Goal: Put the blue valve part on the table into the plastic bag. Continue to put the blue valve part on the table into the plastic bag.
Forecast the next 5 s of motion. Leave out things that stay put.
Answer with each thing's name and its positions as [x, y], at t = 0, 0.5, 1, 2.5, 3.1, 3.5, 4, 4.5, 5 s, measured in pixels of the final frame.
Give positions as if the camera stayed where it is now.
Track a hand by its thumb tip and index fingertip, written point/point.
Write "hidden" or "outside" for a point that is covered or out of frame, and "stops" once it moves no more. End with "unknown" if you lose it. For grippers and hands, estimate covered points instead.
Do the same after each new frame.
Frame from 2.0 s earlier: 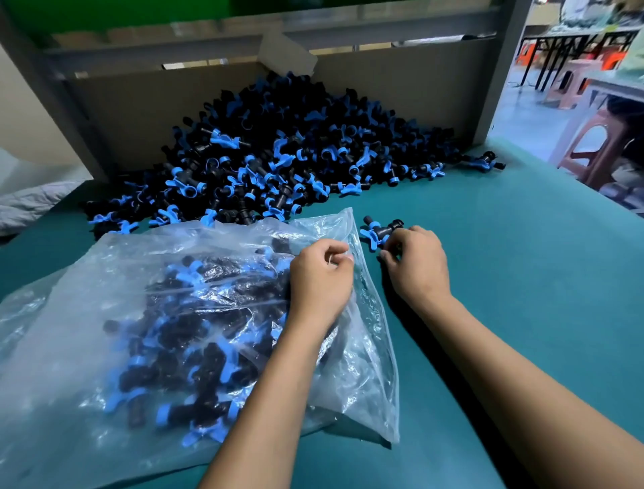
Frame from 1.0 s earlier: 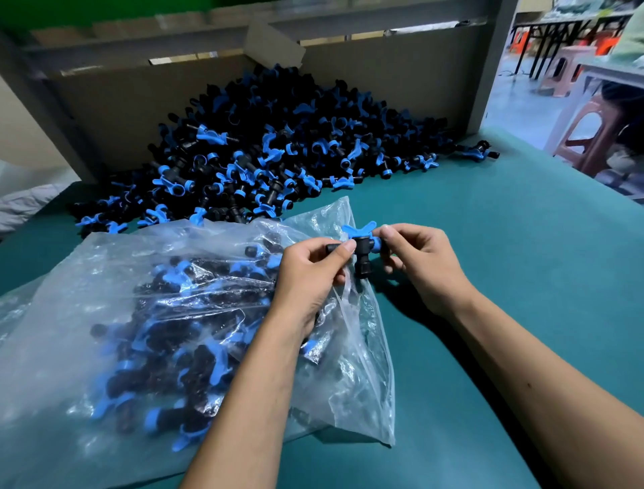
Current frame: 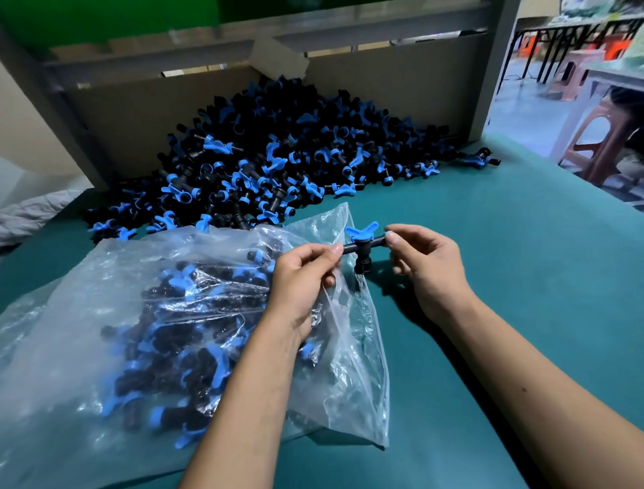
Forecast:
clear plastic zip bag of valves: [191, 348] [192, 349] [198, 344] [210, 339] [206, 339] [206, 338] [200, 337] stops
black valve with blue handle: hidden hidden hidden hidden hidden [318, 194] [384, 217] [367, 245] [361, 242]
left hand: [341, 253]/[341, 256] [347, 250]/[347, 267] [329, 255]/[322, 255] [333, 260]/[332, 262] [334, 262]/[335, 264] [327, 252]/[336, 260] [338, 228]/[338, 249] [363, 239]/[351, 261] [361, 245]/[354, 256]
right hand: [385, 238]/[384, 234] [354, 263]/[374, 247] [392, 233]/[378, 242] [318, 217]/[292, 179] [319, 222]/[293, 206] [322, 211]/[311, 194] [388, 219]/[391, 207] [368, 239]/[365, 238] [373, 237]/[369, 230]

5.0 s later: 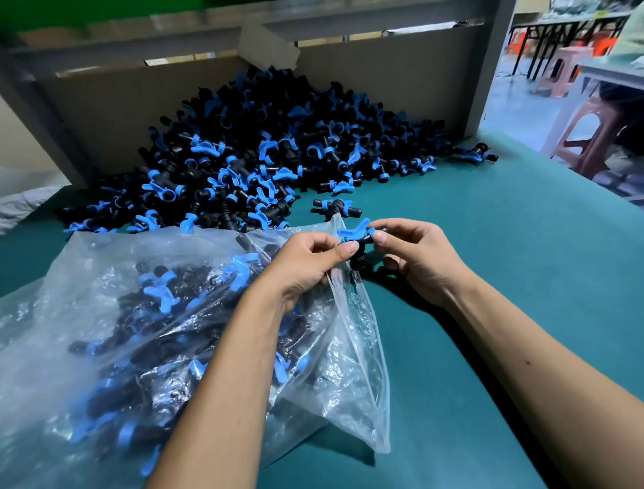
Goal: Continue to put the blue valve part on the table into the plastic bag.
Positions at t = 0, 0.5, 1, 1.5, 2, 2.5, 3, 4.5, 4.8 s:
black valve with blue handle: [358, 243] [360, 235] [365, 231] [370, 222] [366, 220] hidden hidden hidden hidden
black valve with blue handle: [336, 208] [336, 208] [336, 208] [336, 208] [339, 207] [341, 207] [344, 207] [370, 223] [361, 236]
left hand: [357, 246]/[350, 258] [351, 238]/[349, 256] [343, 234]/[343, 254] [350, 225]/[350, 250] [325, 221]/[322, 213] [344, 210]/[349, 194] [333, 229]/[336, 219] [338, 214]/[336, 247] [351, 240]/[348, 245]
right hand: [370, 237]/[366, 230] [375, 234]/[373, 229] [389, 222]/[393, 220] [371, 235]/[377, 236] [375, 231]/[361, 232] [304, 277]/[299, 274] [358, 217]/[350, 206] [392, 223]/[388, 224] [379, 233]/[374, 232]

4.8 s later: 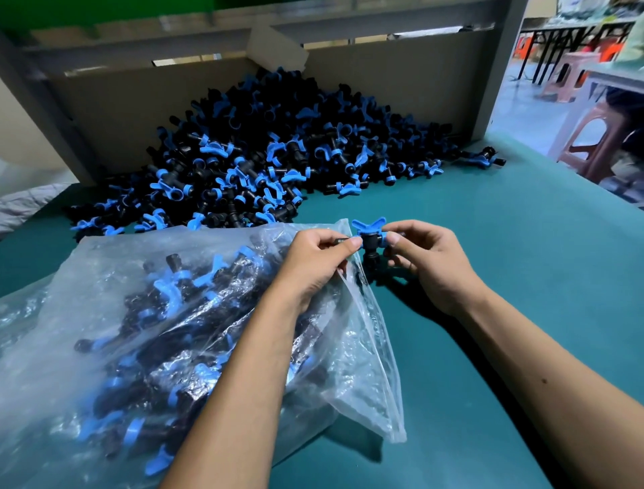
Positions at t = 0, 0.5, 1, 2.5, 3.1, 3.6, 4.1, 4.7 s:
black valve with blue handle: [369, 239] [369, 241] [378, 236] [357, 253] hidden hidden hidden hidden
black valve with blue handle: hidden hidden hidden hidden hidden [309, 180] [310, 199] [371, 246]
left hand: [358, 242]/[355, 248] [358, 243]/[354, 249] [356, 240]/[354, 250] [335, 215]/[327, 207] [345, 207]/[345, 196] [332, 255]/[332, 257] [332, 270]/[344, 274] [362, 247]/[358, 251]
right hand: [387, 236]/[382, 235] [389, 235]/[386, 233] [407, 225]/[409, 227] [368, 263]/[371, 250] unknown

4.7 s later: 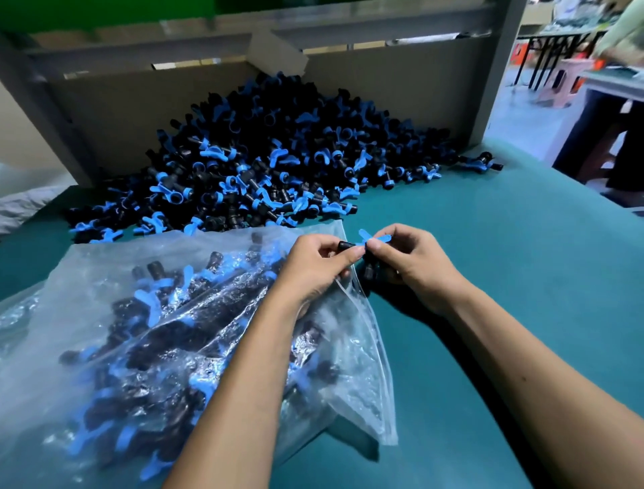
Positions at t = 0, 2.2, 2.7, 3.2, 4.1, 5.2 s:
black valve with blue handle: [370, 250] [401, 208] hidden hidden hidden hidden
black valve with blue handle: [335, 210] [335, 210] hidden hidden [364, 226] [366, 239]
left hand: [361, 251]/[357, 255] [327, 244]/[320, 232] [344, 194]/[343, 186] [331, 220]/[331, 213] [328, 252]/[338, 246] [355, 241]/[352, 238]
right hand: [369, 240]/[373, 249] [403, 224]/[394, 229] unknown

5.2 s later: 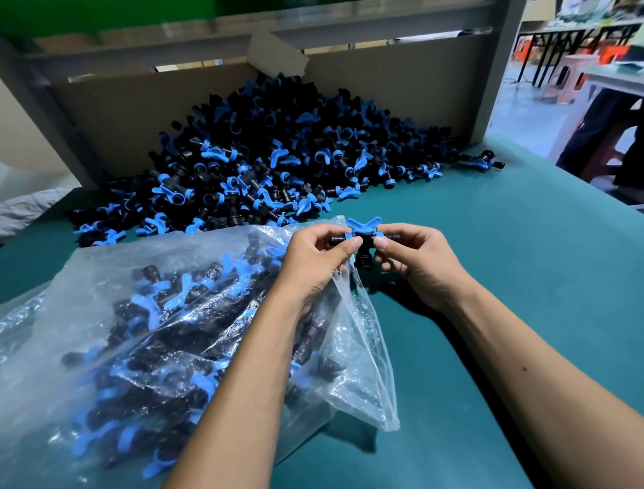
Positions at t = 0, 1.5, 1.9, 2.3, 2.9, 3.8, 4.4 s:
black valve with blue handle: [365, 238] [389, 210] [353, 255] hidden hidden hidden hidden
black valve with blue handle: hidden hidden hidden hidden hidden [353, 208] [368, 235]
black valve with blue handle: hidden hidden hidden hidden hidden [326, 209] [341, 208]
left hand: [356, 240]/[353, 237] [357, 241]/[347, 230] [326, 208]/[324, 199] [353, 195]/[360, 186] [332, 218]/[336, 208] [334, 258]/[347, 255] [355, 229]/[355, 236]
right hand: [375, 241]/[370, 233] [404, 219]/[391, 226] [372, 236]/[365, 253] [335, 272]/[322, 263] [339, 254]/[325, 249] [359, 208]/[355, 203] [379, 223]/[377, 231]

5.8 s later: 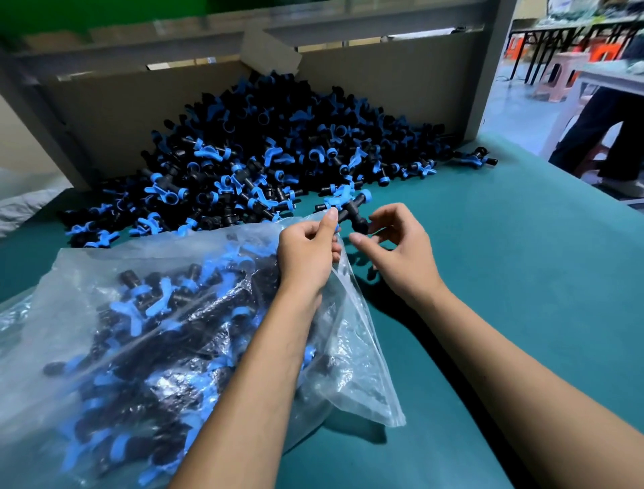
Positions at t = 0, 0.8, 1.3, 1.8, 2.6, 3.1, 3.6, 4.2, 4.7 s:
black valve with blue handle: [351, 211] [373, 212] hidden hidden hidden hidden hidden hidden hidden
black valve with blue handle: [333, 204] [333, 204] hidden hidden [353, 218] [349, 214] [350, 212] [363, 219] [364, 219]
left hand: [331, 210]/[339, 233] [323, 223]/[322, 206] [352, 193]/[354, 183] [334, 195]/[338, 185] [321, 248]/[329, 237] [343, 222]/[348, 229] [348, 226]/[347, 238] [339, 221]/[336, 227] [341, 223]/[339, 231]
right hand: [354, 234]/[373, 227] [381, 226]/[382, 215] unknown

